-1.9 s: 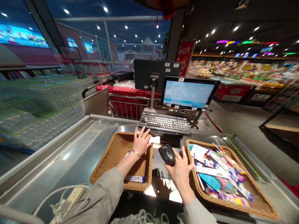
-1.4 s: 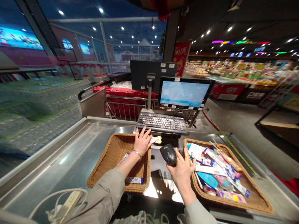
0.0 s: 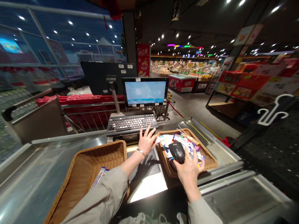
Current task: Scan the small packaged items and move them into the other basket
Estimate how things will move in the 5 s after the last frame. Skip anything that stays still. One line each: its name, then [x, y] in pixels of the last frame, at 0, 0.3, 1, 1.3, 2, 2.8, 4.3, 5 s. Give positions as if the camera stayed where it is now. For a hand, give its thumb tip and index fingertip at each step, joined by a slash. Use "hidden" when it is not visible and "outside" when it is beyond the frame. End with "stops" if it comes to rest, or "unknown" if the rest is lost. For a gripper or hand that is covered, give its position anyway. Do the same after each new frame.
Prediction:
black handheld barcode scanner: [177, 151] [186, 154] [200, 161] [200, 161] [174, 149] [143, 151] [143, 153] [143, 154]
small white and yellow packet: [160, 139] [167, 138] [180, 141] hidden hidden hidden hidden hidden
slim white and blue toothbrush box: [103, 176] [103, 176] [103, 176] [103, 176] [103, 176] hidden [102, 174] [112, 181]
left hand: [157, 142]/[158, 136] [164, 143]/[166, 138] [178, 145]/[181, 140] [179, 139]/[184, 134] [159, 141]/[159, 132] [115, 157]/[115, 149] [104, 178]/[102, 179] [110, 175]/[111, 174]
right hand: [177, 156]/[179, 153] [185, 159]/[190, 154] [199, 165]/[202, 164] [199, 166]/[201, 165] [174, 153]/[177, 149] [144, 157]/[145, 153] [143, 158]/[145, 155] [143, 159]/[145, 156]

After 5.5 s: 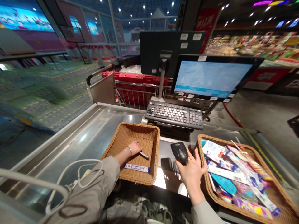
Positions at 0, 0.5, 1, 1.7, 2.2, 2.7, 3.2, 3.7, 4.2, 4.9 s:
slim white and blue toothbrush box: [142, 154] [142, 144] [144, 139] [146, 132] [153, 136] [160, 134] [163, 135] [166, 136] stops
left hand: [140, 150]/[140, 152] [139, 145]/[138, 144] [141, 142]/[142, 138] [143, 136]/[143, 133] [150, 139]/[149, 135] [154, 137]/[156, 132] [158, 138]/[158, 132] [160, 138]/[160, 133] stops

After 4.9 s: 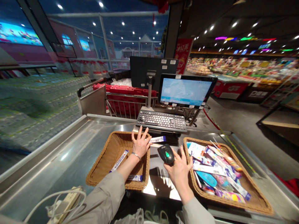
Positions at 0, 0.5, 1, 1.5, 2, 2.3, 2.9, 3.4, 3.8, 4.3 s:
black handheld barcode scanner: [166, 154] [168, 153] [176, 155] [188, 159] [202, 166] [212, 173] [227, 182] [225, 179] [202, 162] [178, 152]
slim white and blue toothbrush box: [156, 139] [158, 139] [165, 140] [178, 141] [192, 146] [202, 152] [215, 158] [216, 162] hidden hidden
left hand: [152, 143]/[152, 138] [153, 142]/[153, 138] [161, 143]/[161, 138] [174, 144]/[173, 138] [187, 147]/[187, 142] [197, 152]/[198, 148] [210, 158]/[212, 154] [209, 155]/[212, 146] [187, 145]/[188, 136] [152, 141]/[152, 132]
right hand: [168, 161]/[167, 155] [170, 161]/[171, 157] [177, 162]/[178, 158] [189, 167]/[190, 163] [202, 173]/[205, 169] [211, 178]/[214, 177] [225, 189]/[228, 187] [225, 186]/[228, 184] [202, 168]/[205, 165] [178, 158]/[179, 155]

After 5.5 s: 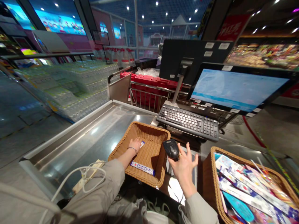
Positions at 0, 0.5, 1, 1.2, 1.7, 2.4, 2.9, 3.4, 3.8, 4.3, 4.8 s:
black handheld barcode scanner: [171, 149] [174, 150] [176, 150] [177, 151] [182, 154] [180, 154] [182, 154] [180, 154] [178, 154] [179, 154] [184, 158]
slim white and blue toothbrush box: [141, 146] [141, 146] [144, 147] [145, 147] [145, 144] [151, 145] [152, 147] [152, 146] [150, 143] [156, 137] [169, 138]
left hand: [140, 147]/[142, 142] [142, 150]/[141, 146] [143, 145]/[143, 143] [141, 144]/[142, 141] [146, 146]/[148, 147] [149, 148]/[147, 144] [148, 149]/[149, 146] [149, 146]/[149, 144] [147, 142]/[148, 141] [151, 139]/[152, 135] [162, 139]/[162, 135]
right hand: [171, 154]/[172, 153] [174, 155]/[175, 153] [176, 156]/[177, 155] [176, 156]/[178, 155] [180, 159]/[182, 158] [180, 158]/[182, 156] [181, 159]/[183, 157] [180, 160]/[180, 159] [178, 161]/[178, 160] [180, 162]/[180, 160] [185, 165]/[186, 161]

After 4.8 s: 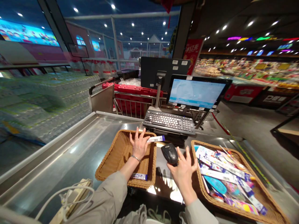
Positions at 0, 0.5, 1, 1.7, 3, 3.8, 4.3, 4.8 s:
black handheld barcode scanner: [170, 154] [170, 155] [169, 154] [168, 155] [199, 161] [236, 184] [264, 207] [275, 215]
slim white and blue toothbrush box: [155, 139] [159, 139] [160, 140] [160, 140] [188, 143] [213, 158] [227, 166] [229, 174]
left hand: [149, 141]/[149, 138] [153, 142]/[154, 138] [154, 143]/[154, 139] [155, 142]/[155, 138] [181, 144]/[182, 140] [204, 157]/[206, 154] [217, 166]/[217, 162] [227, 182]/[225, 172]
right hand: [171, 160]/[171, 156] [172, 162]/[172, 159] [170, 162]/[170, 158] [170, 161]/[169, 157] [198, 167]/[200, 164] [231, 187]/[237, 186] [256, 205]/[263, 207] [268, 217]/[271, 219]

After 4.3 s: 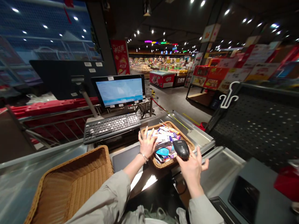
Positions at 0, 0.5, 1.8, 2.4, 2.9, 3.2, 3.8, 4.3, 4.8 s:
black handheld barcode scanner: [181, 149] [186, 150] [140, 144] [126, 152] [124, 154] [126, 154] [127, 155] stops
slim white and blue toothbrush box: [94, 209] [94, 209] [94, 209] [94, 209] [94, 209] [95, 207] [89, 186] [87, 193] [89, 194]
left hand: [158, 142]/[157, 139] [166, 148]/[164, 143] [115, 152]/[112, 146] [96, 172]/[94, 168] [100, 202]/[97, 193] [102, 213]/[102, 199] [93, 187]/[95, 181] [91, 198]/[91, 188] [93, 198]/[95, 189]
right hand: [178, 152]/[182, 150] [183, 154]/[186, 153] [139, 150]/[142, 145] [125, 158]/[127, 153] [124, 160]/[126, 155] [126, 160]/[128, 155] [127, 160]/[129, 153] stops

